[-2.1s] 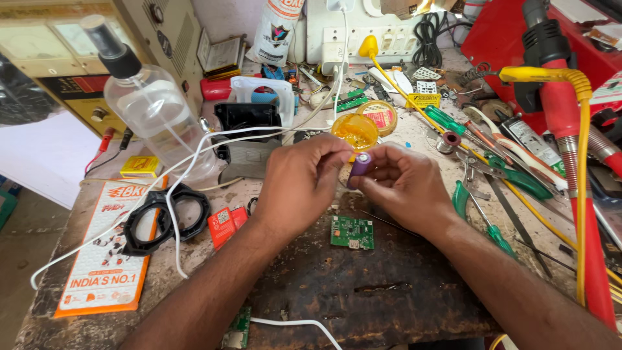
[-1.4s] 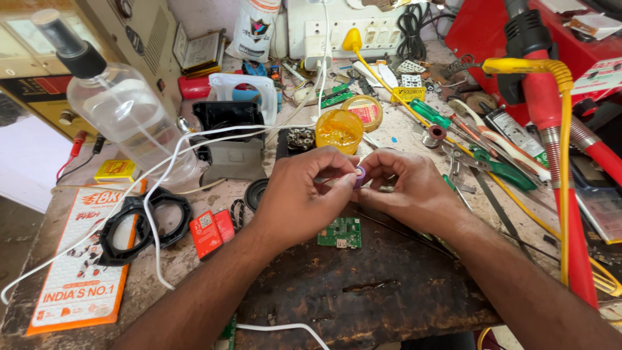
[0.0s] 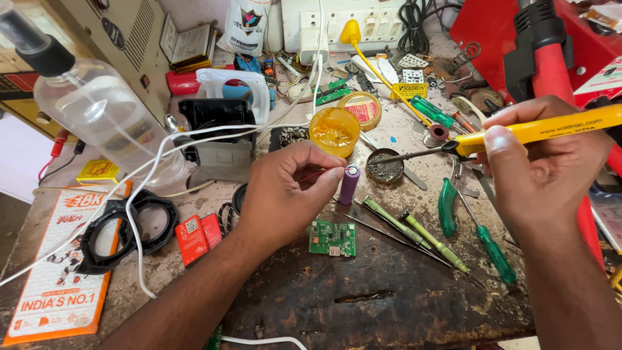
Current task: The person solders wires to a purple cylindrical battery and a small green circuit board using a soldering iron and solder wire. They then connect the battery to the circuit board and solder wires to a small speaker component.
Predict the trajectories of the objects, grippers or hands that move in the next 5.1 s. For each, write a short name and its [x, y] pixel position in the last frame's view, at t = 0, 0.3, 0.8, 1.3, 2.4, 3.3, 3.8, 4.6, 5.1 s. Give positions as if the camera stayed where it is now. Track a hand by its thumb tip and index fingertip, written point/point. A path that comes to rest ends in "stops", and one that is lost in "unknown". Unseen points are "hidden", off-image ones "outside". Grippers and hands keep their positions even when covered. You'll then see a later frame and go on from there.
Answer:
yellow soldering iron: [515, 134] [505, 135] [504, 138] [496, 136] [492, 124] [487, 124] [489, 120] [494, 116] [492, 112]
right hand: [495, 128]/[493, 128] [502, 128]/[496, 128] [558, 118]/[537, 130] [543, 108]/[528, 121] [533, 90]/[532, 92] [531, 87]/[528, 101] [532, 79]/[531, 87] [540, 71]/[518, 100] [535, 69]/[519, 94]

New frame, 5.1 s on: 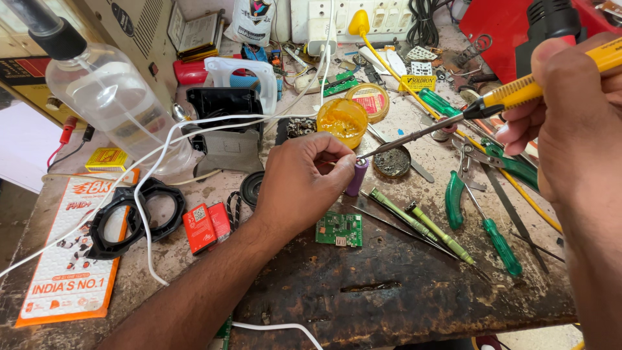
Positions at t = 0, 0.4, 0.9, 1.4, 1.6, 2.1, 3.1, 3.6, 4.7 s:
yellow soldering iron: [510, 96] [513, 96] [511, 97] [510, 96] [508, 96] [507, 102] [507, 102] [515, 104] outside
right hand: [553, 55]/[535, 83] [562, 54]/[534, 87] [559, 57]/[537, 80] [559, 52]/[530, 78] [558, 55]/[533, 75] [553, 67]/[544, 75] [555, 67]/[546, 78] [562, 66]/[548, 84] outside

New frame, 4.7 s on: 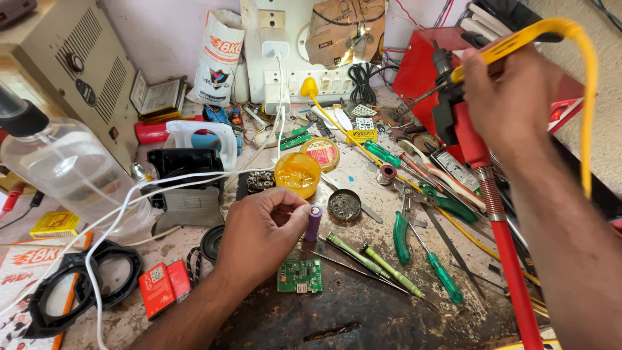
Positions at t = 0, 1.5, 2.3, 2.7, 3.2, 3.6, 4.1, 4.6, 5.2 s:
purple cylindrical battery: [313, 224] [336, 220] [333, 220] [332, 222] [330, 222] [320, 226] [315, 234] [302, 236] [302, 236]
yellow soldering iron: [476, 64] [414, 115] [414, 115] [414, 115] [414, 115] [414, 115] [414, 115] [414, 115] [456, 126]
thin red and black wire with white connector: [286, 213] [288, 223] [287, 223] [286, 223] [283, 224] [282, 223] [282, 220] [274, 220] [273, 214]
left hand: [306, 210]/[302, 209] [317, 222]/[321, 212] [316, 221]/[318, 215] [314, 221]/[316, 215] [312, 218]/[319, 211] [308, 216]/[309, 212] [307, 221]/[304, 220] [298, 214]/[293, 214] [294, 216]/[288, 218]
right hand: [470, 52]/[480, 61] [329, 220]/[337, 200] [327, 222]/[333, 201] [327, 223]/[333, 203] [322, 233]/[324, 207] [319, 241]/[313, 217] [316, 246]/[306, 221] [403, 153]/[453, 127] [488, 115]/[468, 134]

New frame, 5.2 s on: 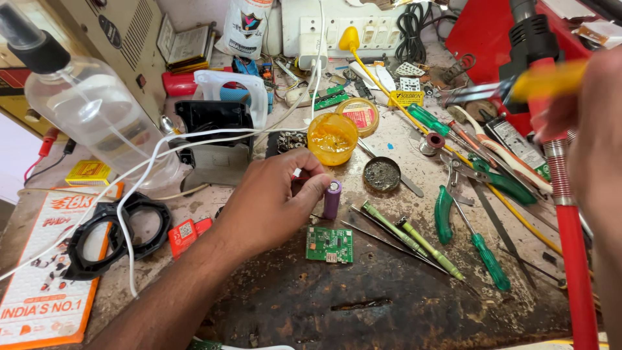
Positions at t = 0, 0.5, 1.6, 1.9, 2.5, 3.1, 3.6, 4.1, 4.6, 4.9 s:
yellow soldering iron: [544, 82] [482, 156] [478, 196] [474, 196] [477, 186] [480, 157] [481, 158] [482, 153] [482, 148] [479, 143]
right hand: [582, 72]/[545, 97] [495, 141]/[498, 143] [569, 195]/[540, 187] [566, 190]/[537, 187] [562, 168]/[524, 174] [556, 124]/[503, 159] [554, 122]/[511, 154] [556, 115]/[505, 155] [552, 113]/[500, 149] [548, 106]/[498, 140]

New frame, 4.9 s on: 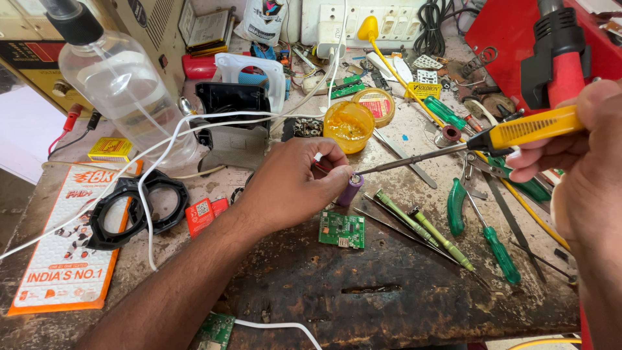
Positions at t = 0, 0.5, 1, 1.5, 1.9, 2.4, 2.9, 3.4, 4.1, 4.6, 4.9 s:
yellow soldering iron: [521, 130] [519, 121] [518, 119] [516, 118] [516, 117] [516, 114] [516, 116] [566, 210] [507, 274] [508, 275] [502, 271]
right hand: [594, 96]/[531, 132] [581, 90]/[533, 120] [586, 81]/[539, 117] [586, 78]/[539, 116] [585, 82]/[541, 117] [592, 76]/[539, 115] [592, 74]/[539, 123] [605, 248]/[568, 241] [546, 293]/[549, 289] [541, 299]/[545, 291] [540, 297]/[549, 276]

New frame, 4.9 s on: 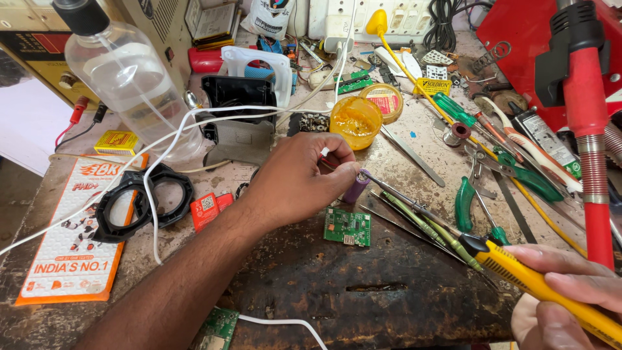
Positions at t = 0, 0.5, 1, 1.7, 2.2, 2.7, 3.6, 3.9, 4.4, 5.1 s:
purple cylindrical battery: [356, 188] [356, 188] [356, 188] [356, 188] [365, 180] [406, 168] [414, 169] [386, 200] [407, 226] [438, 228]
yellow soldering iron: [515, 271] [550, 271] outside [584, 14] [552, 48] stops
thin red and black wire with white connector: [328, 161] [330, 161] [329, 159] [329, 156] [334, 155] [349, 154] [374, 142] [356, 146] [379, 175] [392, 165]
small green circuit board: [347, 227] [347, 227] [347, 227] [347, 227] [347, 227] [347, 227] [347, 227] [347, 227] [347, 227] [375, 187]
left hand: [356, 170]/[348, 170] [356, 170]/[348, 170] [358, 167]/[348, 168] [361, 164]/[352, 167] [363, 163]/[358, 166] [367, 167]/[387, 159] [354, 147]/[366, 125] [343, 129]/[344, 122] [368, 162]/[364, 153] [356, 212]/[364, 159]
right hand: [553, 299]/[562, 278] [578, 293]/[581, 274] outside [550, 18]/[570, 21] [359, 196]/[367, 168] [394, 182]/[400, 147] [410, 176]/[399, 150] [398, 195]/[375, 166] [392, 198]/[379, 162] [401, 178]/[392, 162]

